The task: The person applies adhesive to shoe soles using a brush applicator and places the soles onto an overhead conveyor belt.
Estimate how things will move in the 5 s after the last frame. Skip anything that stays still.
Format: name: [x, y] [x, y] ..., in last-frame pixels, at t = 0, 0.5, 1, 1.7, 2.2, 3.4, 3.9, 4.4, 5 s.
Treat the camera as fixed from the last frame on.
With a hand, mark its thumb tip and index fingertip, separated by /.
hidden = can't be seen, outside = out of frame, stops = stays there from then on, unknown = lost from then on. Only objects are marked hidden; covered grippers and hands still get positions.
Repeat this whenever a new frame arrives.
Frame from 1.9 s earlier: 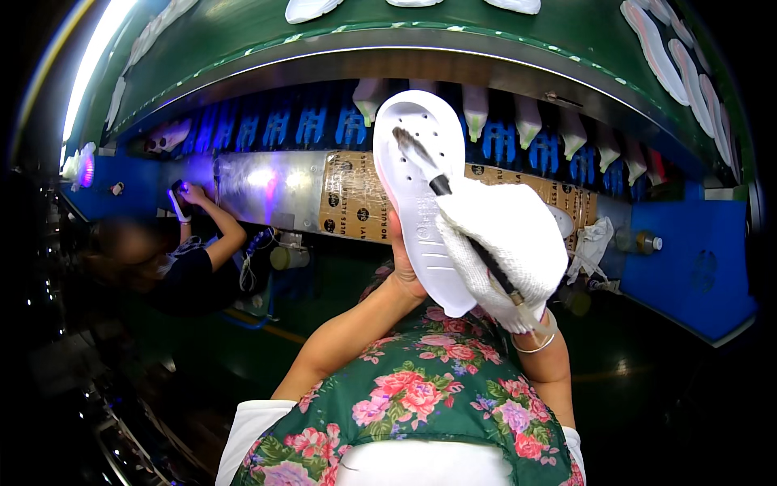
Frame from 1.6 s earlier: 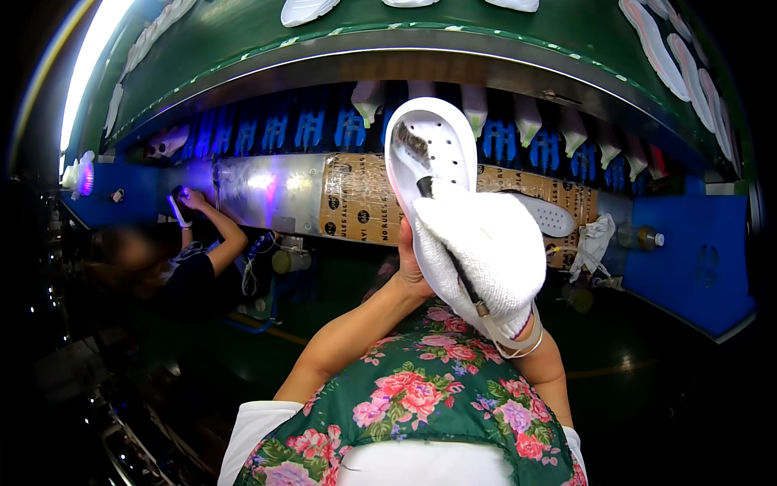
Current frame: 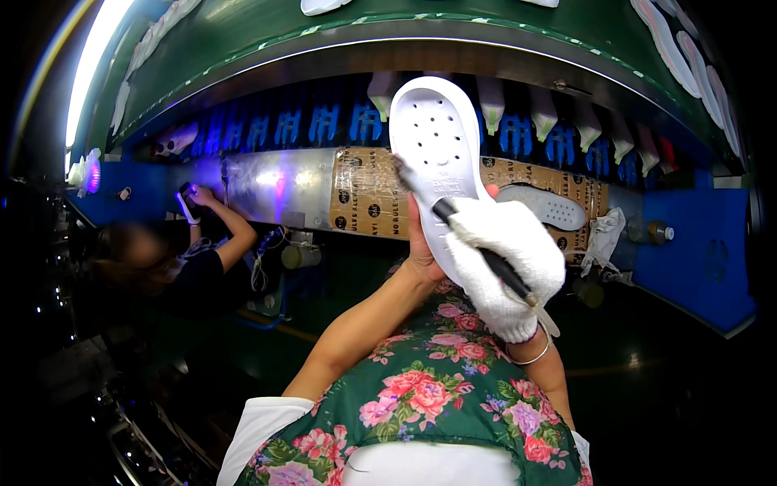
adhesive brush applicator: [446, 210] [441, 222] [462, 229] [463, 246] [446, 268] [537, 247] [526, 225] [456, 223] [442, 193]
white shoe sole: [439, 180] [434, 157] [441, 146] [506, 167] [510, 165] [626, 34] stops
white shoe sole: outside outside outside outside outside outside [500, 12] [416, 264] [415, 229]
left hand: [388, 191]/[474, 168] [377, 171]/[467, 150] [369, 154]/[468, 132] [419, 128]/[502, 145] [428, 129]/[513, 151] [643, 80]/[637, 88] [341, 17]/outside [390, 192]/[416, 190] [359, 202]/[455, 214]
right hand: [459, 239]/[464, 214] [449, 261]/[443, 246] [473, 260]/[469, 242] [474, 274]/[472, 259] [458, 291]/[456, 277] [545, 253]/[548, 242] [541, 233]/[539, 220] [472, 236]/[468, 216] [455, 218]/[454, 193]

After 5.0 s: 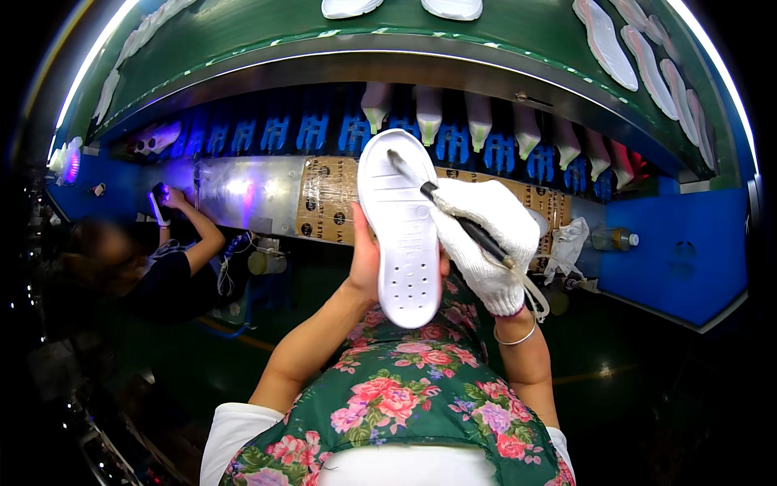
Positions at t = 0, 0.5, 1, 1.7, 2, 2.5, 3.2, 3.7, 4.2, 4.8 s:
adhesive brush applicator: [431, 192] [427, 184] [398, 197] [364, 243] [365, 247] [376, 239] [365, 275] [374, 264] [412, 241] [445, 217]
white shoe sole: [402, 228] [399, 223] [392, 198] [350, 162] [341, 160] [354, 159] [406, 210] [396, 229] [392, 204] [420, 203]
left hand: [341, 203]/[438, 218] [349, 199]/[438, 205] [335, 173]/[407, 161] [298, 163]/[395, 164] [290, 156]/[382, 155] [294, 139]/[389, 141] [411, 160]/[432, 191] [439, 193]/[420, 207] [412, 149]/[437, 188] [415, 207]/[429, 205]
right hand: [443, 217]/[444, 192] [436, 212]/[439, 194] [409, 229]/[402, 217] [385, 264]/[370, 249] [383, 274]/[368, 265] [390, 267]/[380, 253] [384, 299]/[372, 285] [391, 277]/[384, 266] [425, 250]/[421, 234] [443, 225]/[443, 208]

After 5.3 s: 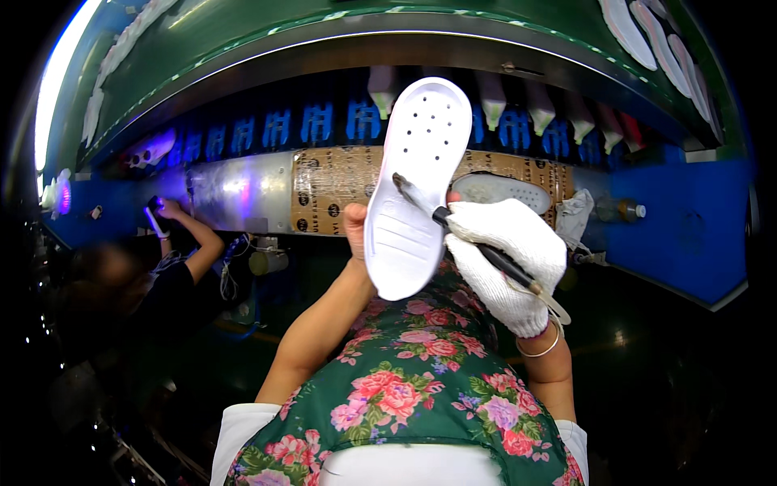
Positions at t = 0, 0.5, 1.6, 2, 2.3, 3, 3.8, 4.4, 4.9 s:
adhesive brush applicator: [443, 216] [418, 162] [406, 198] [410, 199] [425, 192] [405, 213] [429, 230] [408, 262] [402, 271]
white shoe sole: [415, 188] [405, 190] [412, 183] [416, 184] [418, 184] [397, 155] [391, 141] [452, 160] [456, 159]
left hand: [358, 205]/[424, 165] [362, 202]/[434, 173] [375, 196]/[446, 179] [377, 200]/[441, 185] [382, 190]/[447, 180] [347, 171]/[431, 154] [323, 161]/[434, 150] [337, 157]/[455, 162] [372, 145]/[455, 144]
right hand: [456, 242]/[458, 220] [427, 218]/[419, 182] [415, 234]/[415, 209] [430, 228]/[434, 201] [433, 221]/[441, 200] [418, 246]/[415, 230] [438, 256]/[440, 242] [424, 285]/[422, 268] [420, 287]/[418, 272]

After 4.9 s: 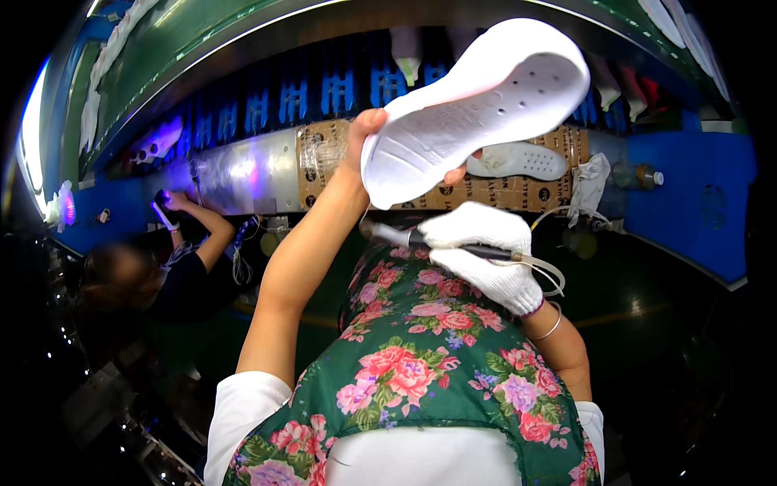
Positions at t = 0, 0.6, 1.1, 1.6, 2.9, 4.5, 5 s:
adhesive brush applicator: [419, 239] [454, 222] [536, 226] [534, 222] [550, 171] [526, 170] [533, 170]
white shoe sole: [471, 118] [454, 142] [486, 145] [501, 155] [505, 260] [484, 261] [499, 260]
left hand: [378, 106]/[468, 105] [389, 151]/[450, 136] [403, 158]/[468, 137] [400, 156]/[478, 149] [517, 228]/[511, 183] [479, 240]/[485, 237] [453, 242]/[455, 219]
right hand: [438, 257]/[436, 240] [468, 245]/[465, 230] [549, 232]/[553, 216] [546, 227]/[549, 214] [561, 178]/[554, 157] [539, 180]/[531, 161] [558, 178]/[545, 159]

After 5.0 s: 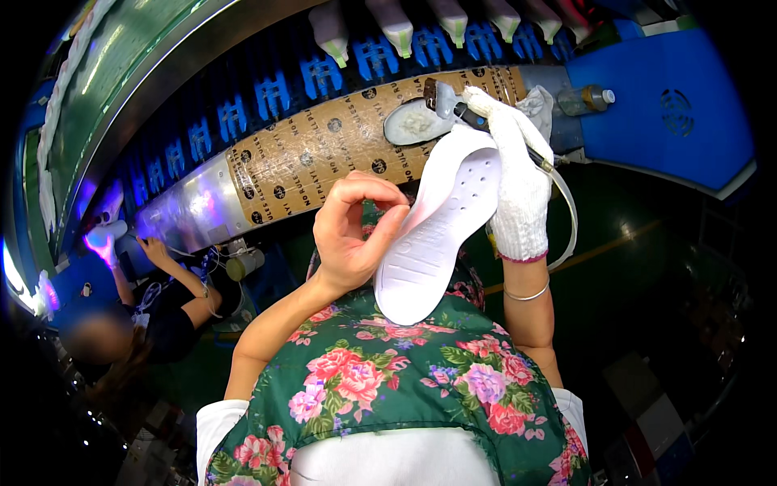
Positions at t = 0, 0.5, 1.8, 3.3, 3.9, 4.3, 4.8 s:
adhesive brush applicator: [466, 114] [481, 95] [453, 138] [274, 109] [258, 164] [239, 170] [241, 241]
white shoe sole: [437, 225] [463, 206] hidden hidden hidden hidden hidden
white shoe sole: hidden hidden outside [314, 166] [274, 177] [242, 169] [206, 159]
left hand: [399, 215]/[392, 191] [407, 230]/[421, 189] outside [262, 167]/[340, 121] [227, 184]/[300, 131] [193, 187]/[255, 123] [182, 189]/[246, 129]
right hand: [497, 116]/[478, 99] [516, 103]/[487, 90] [479, 131]/[457, 127] [306, 146]/[273, 123] [279, 180]/[262, 167] [271, 206]/[241, 190] [278, 246]/[244, 244]

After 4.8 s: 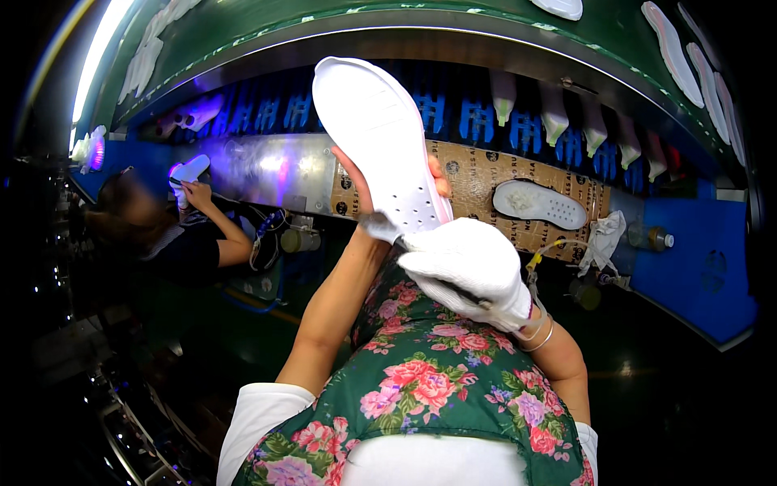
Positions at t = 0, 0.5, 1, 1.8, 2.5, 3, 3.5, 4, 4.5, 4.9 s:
adhesive brush applicator: [403, 243] [425, 221] [410, 243] [419, 253] [432, 252] [435, 248] [454, 241] [507, 198] [478, 215] [469, 211]
white shoe sole: [384, 148] [381, 138] [402, 128] [469, 191] [456, 212] [465, 197] [465, 190] [474, 186] [453, 196] [444, 195]
left hand: [329, 153]/[427, 145] [324, 139]/[422, 130] [334, 109]/[441, 114] [485, 144]/[475, 177] [502, 186]/[470, 188] [498, 161]/[478, 169] [487, 144]/[487, 165] [464, 181]/[491, 183] [392, 171]/[446, 162] [386, 191]/[465, 174]
right hand: [427, 262]/[416, 251] [437, 253]/[432, 241] [431, 267]/[417, 252] [442, 278]/[429, 268] [451, 269]/[444, 255] [453, 264]/[448, 247] [471, 253]/[469, 232] [517, 210]/[521, 192] [486, 236]/[491, 214] [481, 239]/[487, 215]

